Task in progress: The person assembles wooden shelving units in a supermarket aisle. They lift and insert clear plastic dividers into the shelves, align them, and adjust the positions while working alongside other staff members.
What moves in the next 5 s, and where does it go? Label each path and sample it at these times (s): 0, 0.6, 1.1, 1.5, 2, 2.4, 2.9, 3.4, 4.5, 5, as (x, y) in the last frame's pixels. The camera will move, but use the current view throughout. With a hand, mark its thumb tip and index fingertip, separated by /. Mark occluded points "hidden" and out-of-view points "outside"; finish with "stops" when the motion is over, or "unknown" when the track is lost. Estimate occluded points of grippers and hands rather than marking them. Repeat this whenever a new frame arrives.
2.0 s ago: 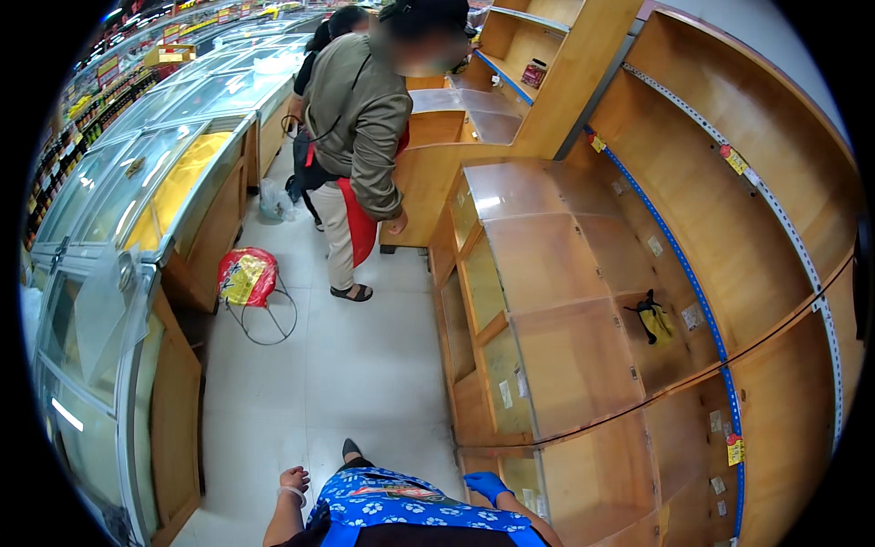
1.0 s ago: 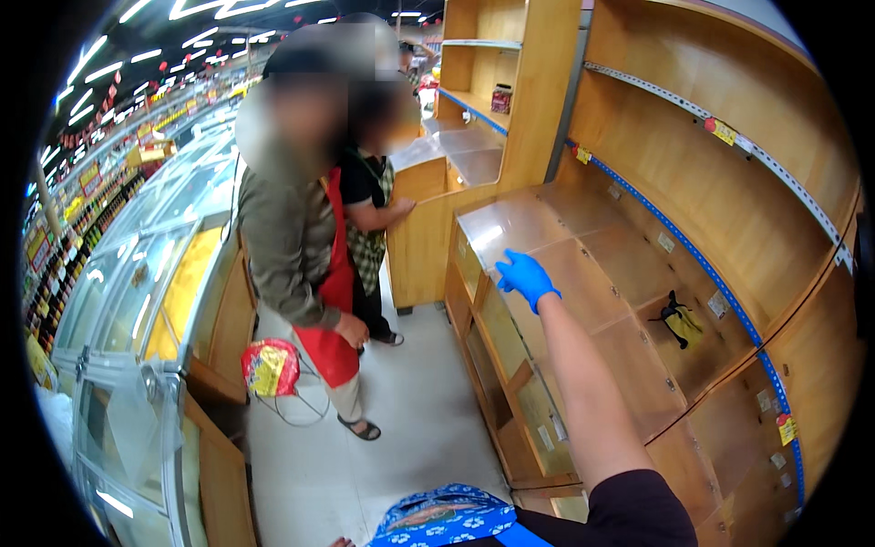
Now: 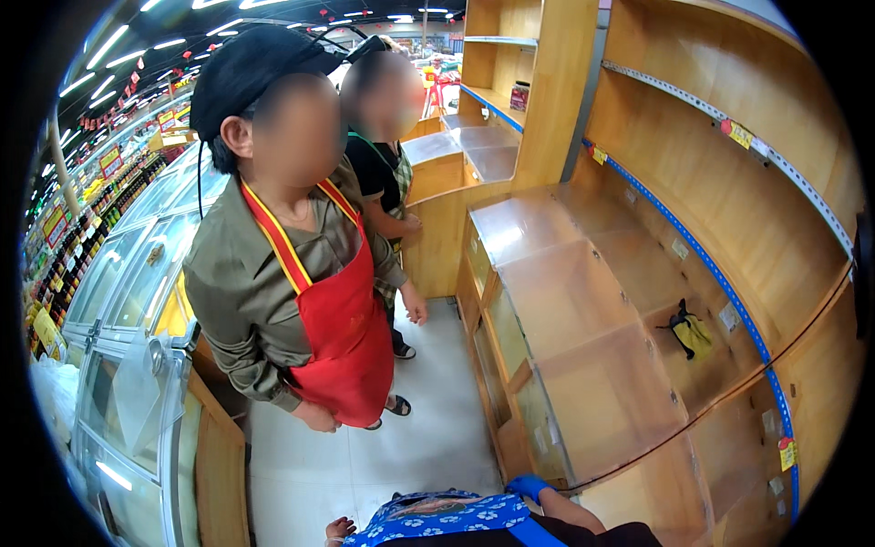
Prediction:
left hand: (346, 517)/(346, 513) (381, 394)/(396, 409) (412, 412)/(414, 418) (457, 460)/(464, 460) outside outside outside outside outside unknown
right hand: (505, 487)/(507, 490) (493, 497)/(492, 498) outside outside unknown

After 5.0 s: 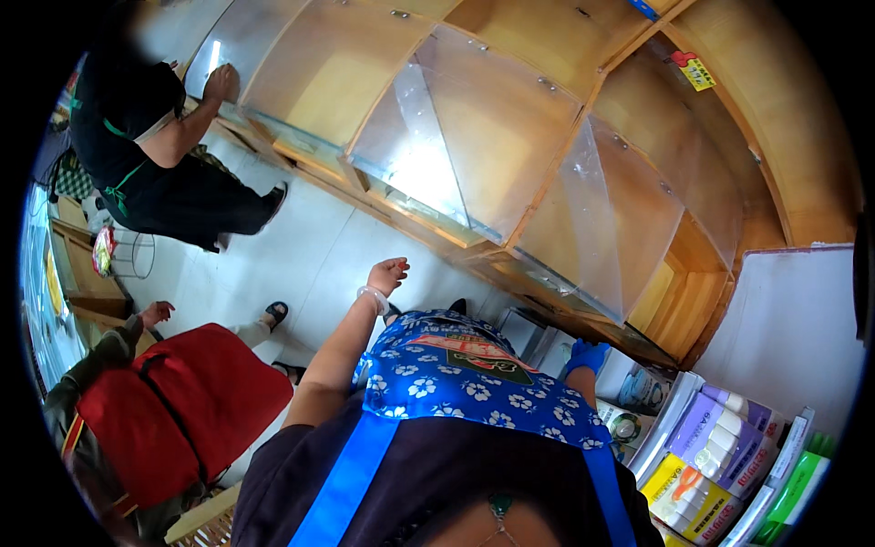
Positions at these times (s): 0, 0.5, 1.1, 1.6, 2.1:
narrow wooden shelving unit: (684, 144) (684, 144) (684, 144) (684, 144) (700, 149)
left hand: (402, 263)/(406, 259) (456, 272)/(462, 267) (472, 274)/(474, 269) (584, 168)/(605, 150) (683, 82)/(710, 74)
right hand: (608, 340)/(596, 336) (604, 334)/(594, 328) (612, 328)/(609, 329) (636, 324)/(637, 339) (635, 326)/(647, 351)

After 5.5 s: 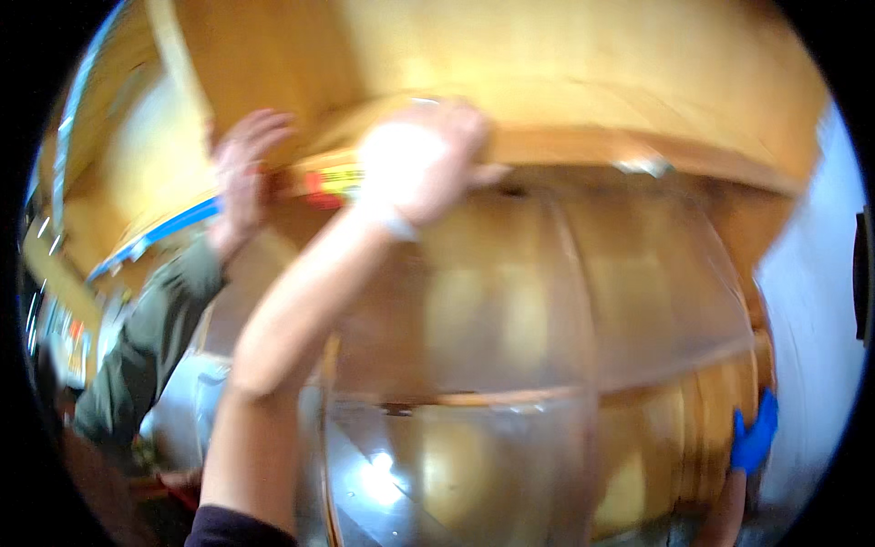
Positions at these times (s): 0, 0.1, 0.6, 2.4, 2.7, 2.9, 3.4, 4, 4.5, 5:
narrow wooden shelving unit: (554, 226) (564, 239) (577, 240) (487, 233) (523, 261) (523, 230) (540, 227) (494, 232) (517, 255) (487, 278)
left hand: (487, 171)/(461, 144) (431, 166)/(422, 133) (453, 156)/(443, 123) unknown
right hand: (745, 418)/(771, 394) (736, 411)/(764, 389) (731, 412)/(762, 389) (711, 392)/(740, 368) (706, 400)/(734, 377) (713, 403)/(740, 386) (746, 413)/(767, 395) (638, 154)/(637, 103) (548, 99)/(552, 57) (364, 248)/(296, 162)

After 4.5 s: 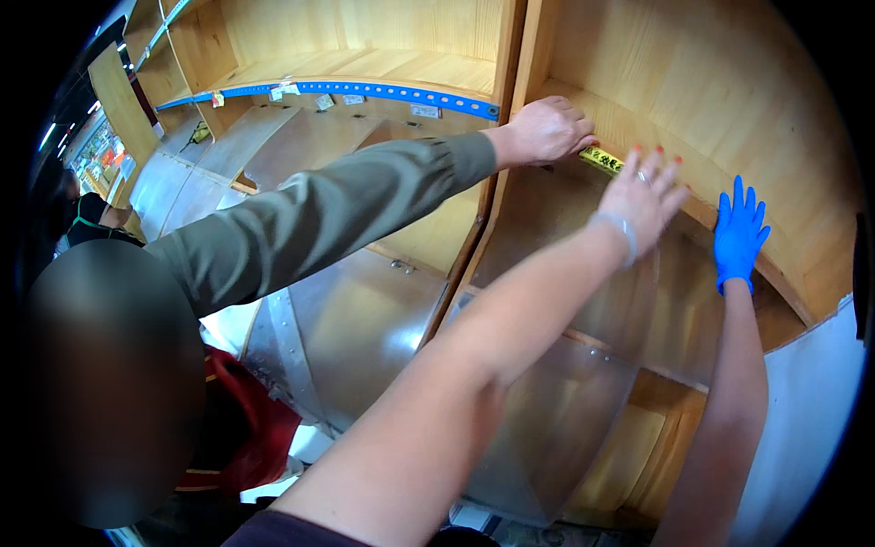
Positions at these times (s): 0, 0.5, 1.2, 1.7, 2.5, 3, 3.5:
narrow wooden shelving unit: (649, 267) (647, 273) (628, 258) stops
wide wooden shelving unit with blue strip: (321, 123) (321, 123) (321, 123) (321, 123) (321, 123) (352, 159) (362, 149)
clear plastic lid with diagonal repair strip: (358, 328) (358, 328) (347, 331) (283, 347) (324, 329) (330, 322) (338, 323)
left hand: (662, 213)/(675, 188) (464, 399)/(472, 382) (330, 402)/(326, 403) (252, 407)/(259, 399) (421, 416)/(406, 394) (407, 421)/(383, 400) (392, 416)/(364, 400)
right hand: (726, 201)/(741, 180) (649, 234)/(659, 179) (356, 339)/(349, 315) (381, 381)/(371, 341) (364, 397)/(337, 357) (489, 123)/(517, 95) (480, 129)/(506, 95)

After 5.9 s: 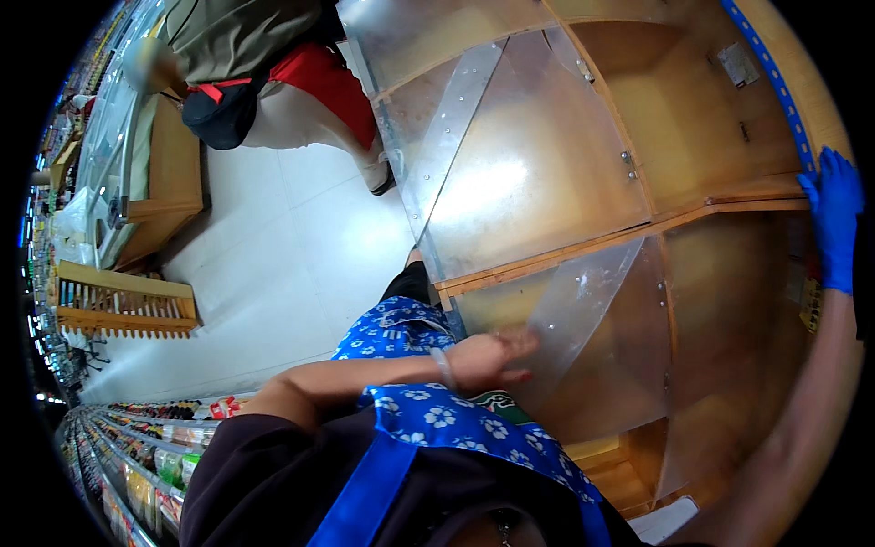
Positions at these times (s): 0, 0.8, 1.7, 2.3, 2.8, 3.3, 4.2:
left hand: (519, 361)/(522, 327) (354, 197)/(366, 197) (369, 151)/(380, 150) (359, 70)/(366, 70) (361, 18)/(365, 16) outside outside

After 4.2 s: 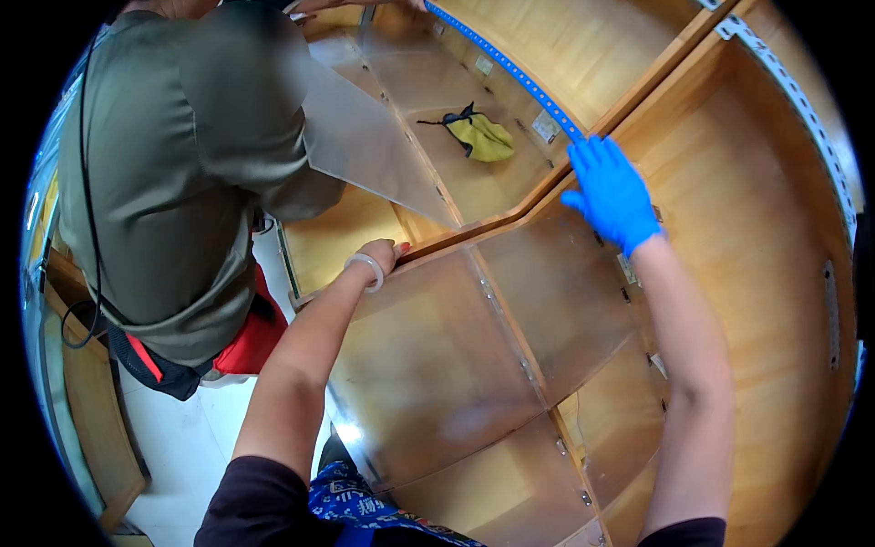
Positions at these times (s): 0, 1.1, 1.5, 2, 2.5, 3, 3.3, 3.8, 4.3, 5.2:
left hand: (407, 247)/(388, 254) (360, 242)/(342, 256) (354, 245)/(339, 258) (358, 238)/(342, 249) (384, 257)/(374, 266) (350, 443)/(358, 434) (278, 497)/(280, 493) (254, 513)/(257, 511) (216, 523)/(221, 520) (140, 444)/(145, 445)
right hand: (570, 193)/(578, 148) (546, 141)/(574, 125) (549, 139)/(572, 115) (545, 132)/(574, 115) (545, 187)/(557, 161) (495, 496)/(499, 485) (442, 518)/(444, 509) outside (316, 512)/(325, 503) (145, 388)/(154, 384)

